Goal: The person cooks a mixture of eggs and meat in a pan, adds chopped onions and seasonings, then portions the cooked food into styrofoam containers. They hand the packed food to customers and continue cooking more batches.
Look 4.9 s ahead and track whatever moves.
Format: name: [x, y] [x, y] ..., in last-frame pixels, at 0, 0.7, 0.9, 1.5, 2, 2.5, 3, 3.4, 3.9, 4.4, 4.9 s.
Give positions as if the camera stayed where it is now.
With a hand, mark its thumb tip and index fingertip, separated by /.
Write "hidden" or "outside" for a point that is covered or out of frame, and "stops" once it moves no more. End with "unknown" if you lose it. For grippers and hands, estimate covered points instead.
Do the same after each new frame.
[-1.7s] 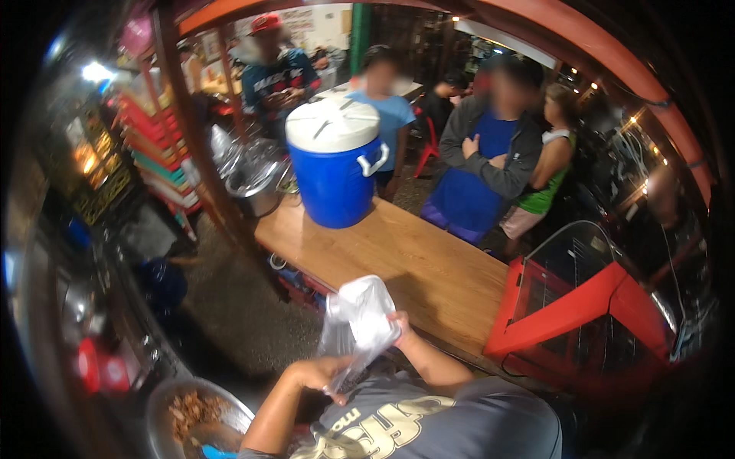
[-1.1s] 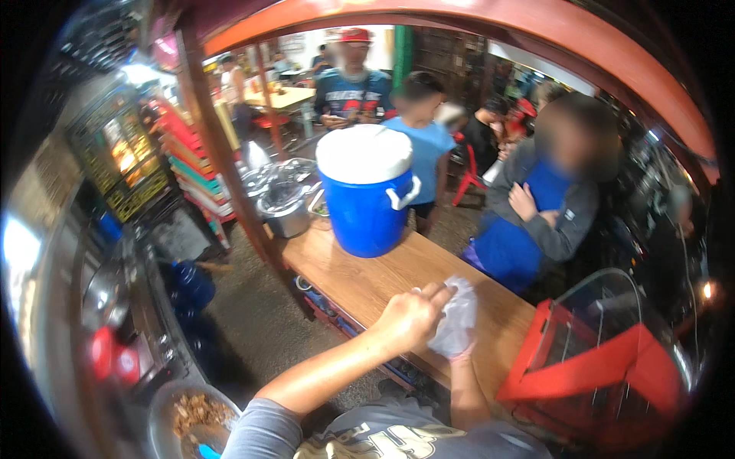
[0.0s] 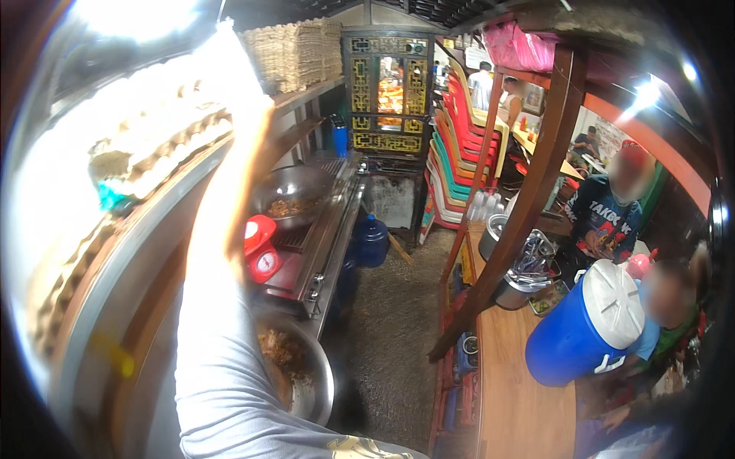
white styrofoam food container: hidden hidden hidden outside outside outside outside [365, 407] [479, 398] [541, 362] [563, 245]
clear plastic bag: hidden hidden hidden [398, 430] outside [327, 456] outside [397, 426] [447, 406] [542, 349] [566, 223]
left hand: [261, 102]/[259, 100] [258, 102]/[257, 98] [266, 121]/[267, 115] [376, 435]/[376, 426] outside outside outside/[321, 447] [367, 422]/[357, 406] [473, 393]/[468, 382] [576, 336]/[565, 323] [471, 385]/[473, 378]
right hand: [616, 452]/[618, 437] outside/[520, 454] [481, 437]/[480, 432] [428, 428]/[426, 425] [365, 444]/[358, 427] [347, 454]/[341, 429] outside/[358, 458] [408, 443]/[421, 406] [503, 405]/[480, 379] [541, 371]/[529, 352] [577, 261]/[561, 240]

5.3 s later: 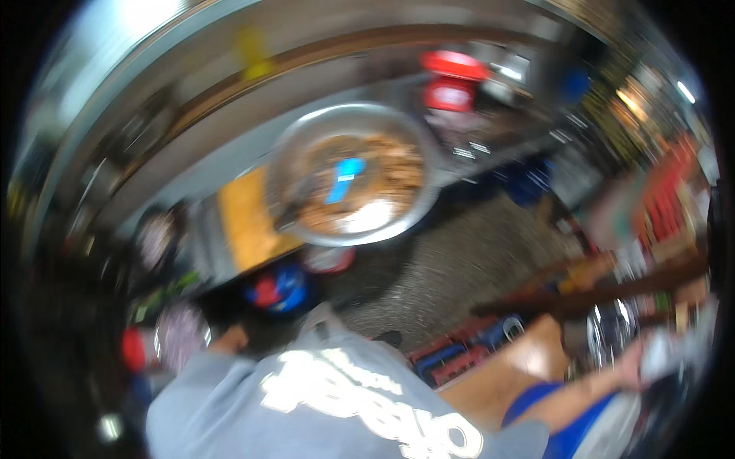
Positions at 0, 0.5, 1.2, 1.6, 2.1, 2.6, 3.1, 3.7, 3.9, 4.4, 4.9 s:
red jar lid: [133, 349] [133, 349] [133, 349] [133, 349] [137, 345] [98, 310] [158, 251] [222, 227] [243, 209] [218, 207] [207, 210]
left hand: [244, 342]/[243, 341] [272, 309]/[269, 306] [195, 261]/[195, 266] [200, 312]/[205, 315] [180, 353]/[181, 354] [144, 346]/[146, 346] [159, 293]/[159, 297] [150, 350]/[148, 353] [135, 359]/[136, 361] [142, 272]/[140, 271] [138, 350]/[141, 351]
right hand: [660, 373]/[671, 347] [439, 286]/[424, 272] [296, 259]/[279, 251] [252, 284]/[238, 279] [138, 343]/[138, 342] [102, 305]/[98, 305] [158, 258]/[154, 247] [236, 231]/[236, 215] [261, 215]/[259, 197] [233, 208]/[229, 197] [219, 207]/[219, 197]

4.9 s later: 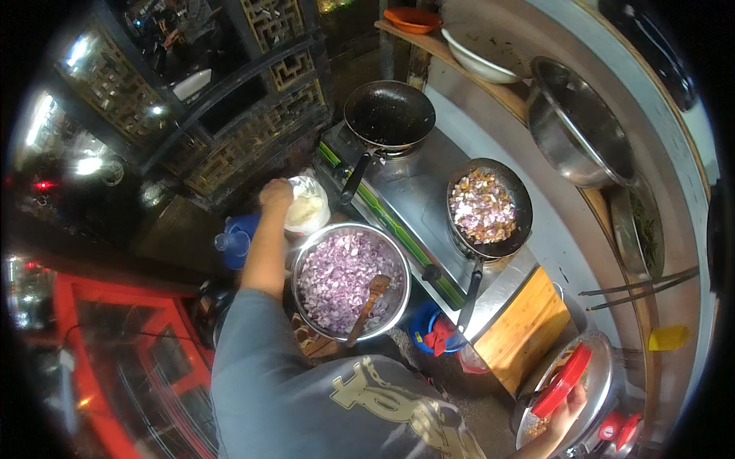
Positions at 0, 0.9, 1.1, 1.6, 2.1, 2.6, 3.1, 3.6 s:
red jar lid: [562, 381] [570, 377] [572, 387] [564, 362] [577, 402] [576, 416] [526, 338] [302, 193]
small white spoon: [454, 198] [459, 193] [381, 172] [353, 176] [324, 180] [411, 186] hidden hidden
left hand: [284, 185]/[282, 186] [432, 207]/[429, 202] [366, 198]/[359, 195] [307, 204]/[308, 208] [297, 207]/[303, 201] [392, 210]/[387, 207] [309, 201]/[302, 201] [315, 322]/[312, 319]
right hand: [561, 384]/[567, 372] [567, 383]/[574, 372] [568, 392]/[575, 381] [561, 369]/[565, 355] [575, 406]/[580, 396] [571, 421]/[579, 412] [532, 348]/[536, 334] [302, 199]/[304, 197]

